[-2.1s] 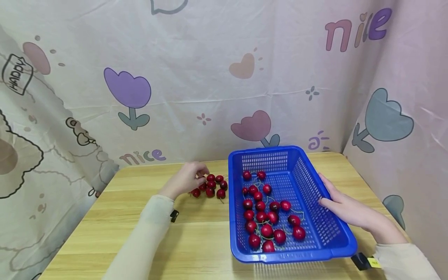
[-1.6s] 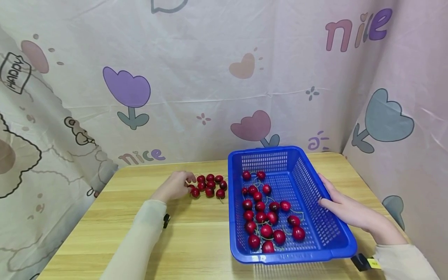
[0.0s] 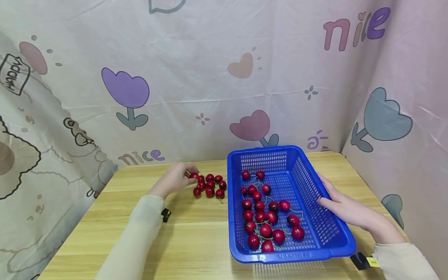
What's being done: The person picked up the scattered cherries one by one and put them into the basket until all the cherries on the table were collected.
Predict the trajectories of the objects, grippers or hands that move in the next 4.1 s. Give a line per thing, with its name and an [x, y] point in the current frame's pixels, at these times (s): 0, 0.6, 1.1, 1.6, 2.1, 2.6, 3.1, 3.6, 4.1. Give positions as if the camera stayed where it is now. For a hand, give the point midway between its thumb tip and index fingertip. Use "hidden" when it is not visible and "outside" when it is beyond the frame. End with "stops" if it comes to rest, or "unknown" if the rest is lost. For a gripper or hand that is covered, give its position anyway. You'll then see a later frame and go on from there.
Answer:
red cherry: [194, 177] [228, 165] [263, 174] [281, 185] [294, 201] stops
left hand: [192, 179] [227, 167] [264, 177] [282, 180] [277, 179] [250, 168] [215, 171] [197, 186] [196, 193]

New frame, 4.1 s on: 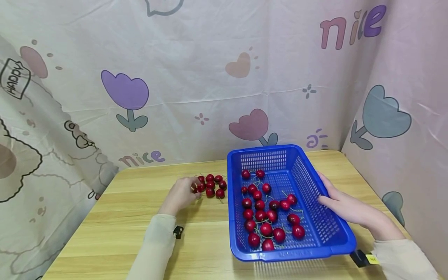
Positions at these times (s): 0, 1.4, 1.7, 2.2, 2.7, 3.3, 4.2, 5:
red cherry: [195, 189] [193, 185] [196, 180] [212, 166] [239, 160] [264, 166] [282, 194] [282, 194]
left hand: [196, 193] [192, 190] [195, 183] [211, 168] [238, 162] [264, 173] [270, 177] [226, 164]

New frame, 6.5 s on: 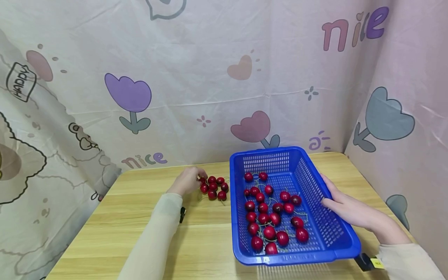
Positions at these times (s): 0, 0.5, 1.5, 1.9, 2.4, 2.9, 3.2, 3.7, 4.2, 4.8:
red cherry: [203, 180] [199, 181] [196, 175] [215, 164] [240, 165] [260, 182] stops
left hand: [196, 183] [195, 185] [194, 177] [214, 167] [240, 168] [252, 172] [249, 175] [245, 175] [224, 174] [201, 186]

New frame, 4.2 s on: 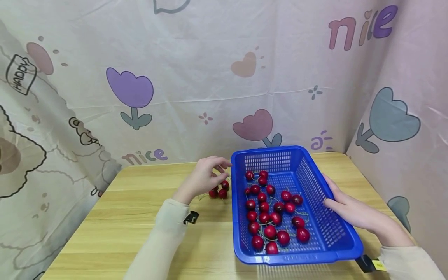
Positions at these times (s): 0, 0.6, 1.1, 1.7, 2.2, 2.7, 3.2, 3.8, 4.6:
red cherry: [205, 187] [205, 187] [205, 187] [202, 189] [201, 190] [200, 187] [202, 182] [207, 176] [237, 175]
red cherry: [213, 194] [213, 194] [213, 194] [213, 194] [213, 194] [213, 194] [215, 190] [222, 186] [252, 190]
left hand: [225, 172] [202, 184] [201, 189] [199, 192] [199, 193] [198, 189] [200, 184] [204, 178] [237, 179]

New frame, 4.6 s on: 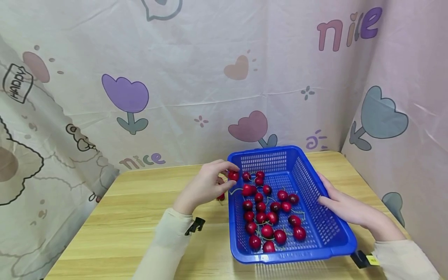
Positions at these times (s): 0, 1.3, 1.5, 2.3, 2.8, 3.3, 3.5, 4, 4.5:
red cherry: [233, 176] [256, 200] stops
red cherry: [248, 190] [265, 197] stops
left hand: [233, 180] [232, 176] [222, 173] [207, 183] [207, 189] [207, 191] [207, 191] [207, 191] [210, 183]

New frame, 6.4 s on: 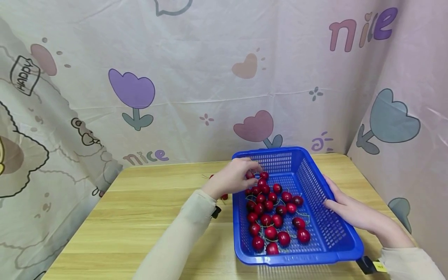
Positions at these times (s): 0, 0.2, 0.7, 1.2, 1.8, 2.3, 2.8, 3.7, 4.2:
red cherry: [214, 178] [214, 178] [214, 178] [214, 178] [214, 178] [214, 178] [213, 177] [210, 175] [224, 160]
left hand: [256, 179] [252, 176] [239, 170] [226, 166] [211, 174] [210, 180] [211, 180] [209, 178] [222, 163]

